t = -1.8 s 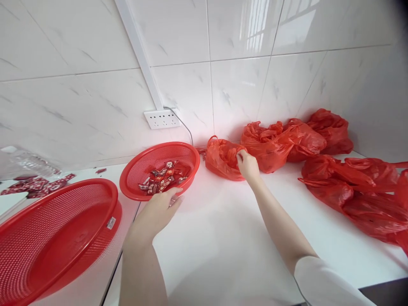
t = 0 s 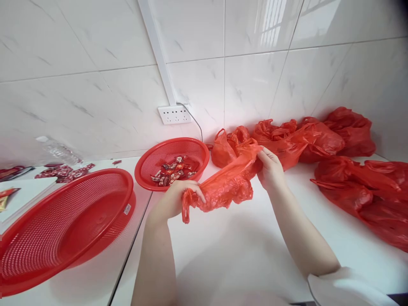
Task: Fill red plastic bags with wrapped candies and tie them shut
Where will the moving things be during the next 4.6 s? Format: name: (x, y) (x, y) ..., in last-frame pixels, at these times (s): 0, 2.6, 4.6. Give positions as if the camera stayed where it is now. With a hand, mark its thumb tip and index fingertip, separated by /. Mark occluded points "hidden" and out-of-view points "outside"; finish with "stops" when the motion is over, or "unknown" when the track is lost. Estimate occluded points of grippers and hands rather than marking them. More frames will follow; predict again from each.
small round red plastic basket: (171, 164) (171, 164) (208, 151)
red plastic bag: (224, 184) (212, 212) (212, 219)
bunch of assorted wrapped candies: (173, 172) (173, 172) (204, 176)
left hand: (197, 201)/(207, 205) (203, 223)/(206, 188) (207, 197)/(207, 189)
right hand: (256, 149)/(251, 153) (226, 209)/(216, 207) (210, 186)/(210, 177)

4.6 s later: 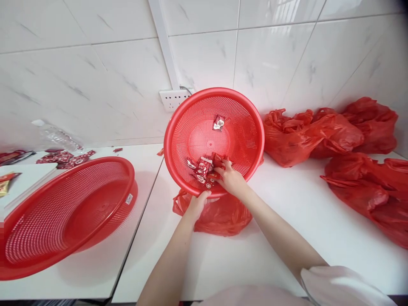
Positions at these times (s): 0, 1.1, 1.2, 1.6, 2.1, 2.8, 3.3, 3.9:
small round red plastic basket: (214, 142) (200, 139) (200, 139) (205, 139) (222, 140) (189, 135) (182, 136) (201, 135)
bunch of assorted wrapped candies: (208, 168) (205, 169) (205, 169) (207, 169) (218, 169) (206, 168) (202, 170) (213, 167)
left hand: (210, 190)/(210, 182) (201, 186)/(202, 176) (202, 186)/(202, 177) (205, 187)/(206, 179) (211, 192)/(210, 183) (197, 184)/(197, 180) (195, 184)/(197, 180) (201, 188)/(202, 184)
right hand: (214, 178)/(214, 169) (215, 178)/(215, 181) (214, 185)/(213, 183) (211, 182)/(206, 175) (213, 172)/(204, 168) (216, 175)/(219, 175) (212, 204)/(214, 204) (220, 170)/(215, 161)

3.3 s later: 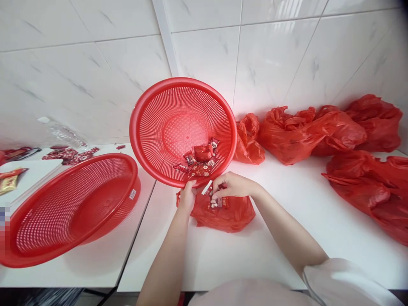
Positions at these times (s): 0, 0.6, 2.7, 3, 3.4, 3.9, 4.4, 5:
small round red plastic basket: (184, 133) (203, 132) (200, 135) (195, 134) (200, 132) (219, 132) (222, 139) (190, 143)
bunch of assorted wrapped candies: (204, 166) (215, 162) (225, 194) (223, 207) stops
left hand: (197, 179)/(199, 176) (202, 183)/(204, 180) (200, 182)/(200, 180) (198, 181)/(200, 178) (199, 182)/(200, 179) (206, 186)/(206, 182) (203, 183)/(203, 180) (185, 176)/(188, 173)
right hand: (214, 199)/(216, 199) (221, 167)/(216, 158) (235, 148)/(223, 163) (214, 166)/(211, 173) (223, 163)/(220, 164) (224, 169)/(223, 157) (230, 162)/(229, 163) (226, 183)/(218, 176)

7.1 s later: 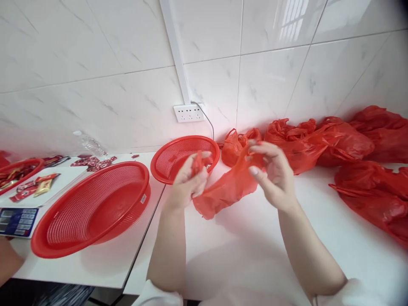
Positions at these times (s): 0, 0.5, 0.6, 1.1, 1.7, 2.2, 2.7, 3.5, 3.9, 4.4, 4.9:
red plastic bag: (225, 189) (221, 198) (222, 198) (214, 193) (221, 195) (226, 201) (221, 189) (242, 195) (242, 196) (241, 197) (220, 189)
left hand: (210, 177)/(211, 159) (229, 173)/(229, 185) (229, 172)/(231, 184) (214, 161)/(225, 161) (214, 187)/(225, 193) (223, 181)/(230, 180) (215, 178)/(222, 172) (220, 181)/(227, 173) (228, 176)/(229, 178) (232, 174)/(226, 176) (206, 159)/(204, 162)
right hand: (249, 172)/(250, 155) (236, 178)/(223, 168) (237, 175)/(227, 169) (240, 183)/(238, 184) (235, 170)/(229, 165) (234, 169)/(233, 166) (244, 161)/(244, 156) (264, 148)/(262, 153) (261, 149)/(259, 155) (260, 150)/(258, 156) (255, 152)/(252, 152)

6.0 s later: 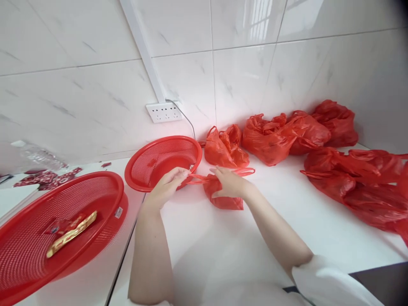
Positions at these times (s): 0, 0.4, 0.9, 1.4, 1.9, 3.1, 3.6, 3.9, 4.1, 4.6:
red plastic bag: (224, 190) (276, 182) (319, 189) stops
bundle of red plastic bags: (226, 148) (226, 148) (225, 147) (230, 157) (230, 163) (221, 146) stops
red plastic bag: hidden hidden hidden hidden hidden (202, 180) (206, 181) (212, 177) (218, 181) (230, 203)
left hand: (188, 172)/(191, 177) (181, 175)/(184, 175) (184, 179)/(187, 178) (189, 180)/(192, 179) (192, 183)/(194, 185) (191, 175)/(188, 173) (191, 182)/(178, 181) (175, 181)/(166, 180) (169, 177)/(174, 163) (222, 198)/(220, 196)
right hand: (216, 192)/(212, 174) (283, 176)/(274, 170) (238, 158)/(236, 155) (247, 153)/(243, 156) (234, 152)/(235, 151) (225, 158)/(214, 162) (221, 184)/(209, 173) (233, 167)/(234, 171) (238, 156)/(241, 173) (236, 167)/(250, 183)

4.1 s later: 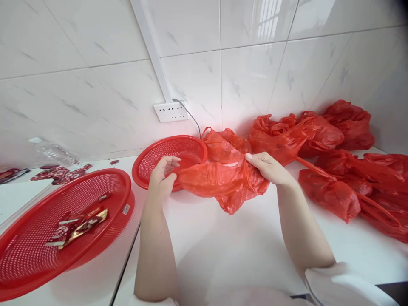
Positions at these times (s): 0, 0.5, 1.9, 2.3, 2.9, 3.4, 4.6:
small round red plastic basket: (169, 161) (169, 161) (169, 161) (169, 161) (169, 161) (169, 161) (222, 152)
red plastic bag: (224, 181) (237, 205) (225, 208) (228, 208) (230, 216) (226, 213) (224, 220)
left hand: (175, 176)/(180, 162) (228, 199)/(227, 196) (203, 210)/(198, 203) (217, 222)/(212, 214) (226, 231)/(219, 227) (195, 188)/(201, 191) (216, 203)/(215, 196)
right hand: (247, 156)/(249, 174) (244, 168)/(258, 185) (250, 208)/(249, 209) (245, 211)/(242, 203) (237, 224)/(224, 207) (233, 221)/(228, 197) (221, 204)/(222, 185)

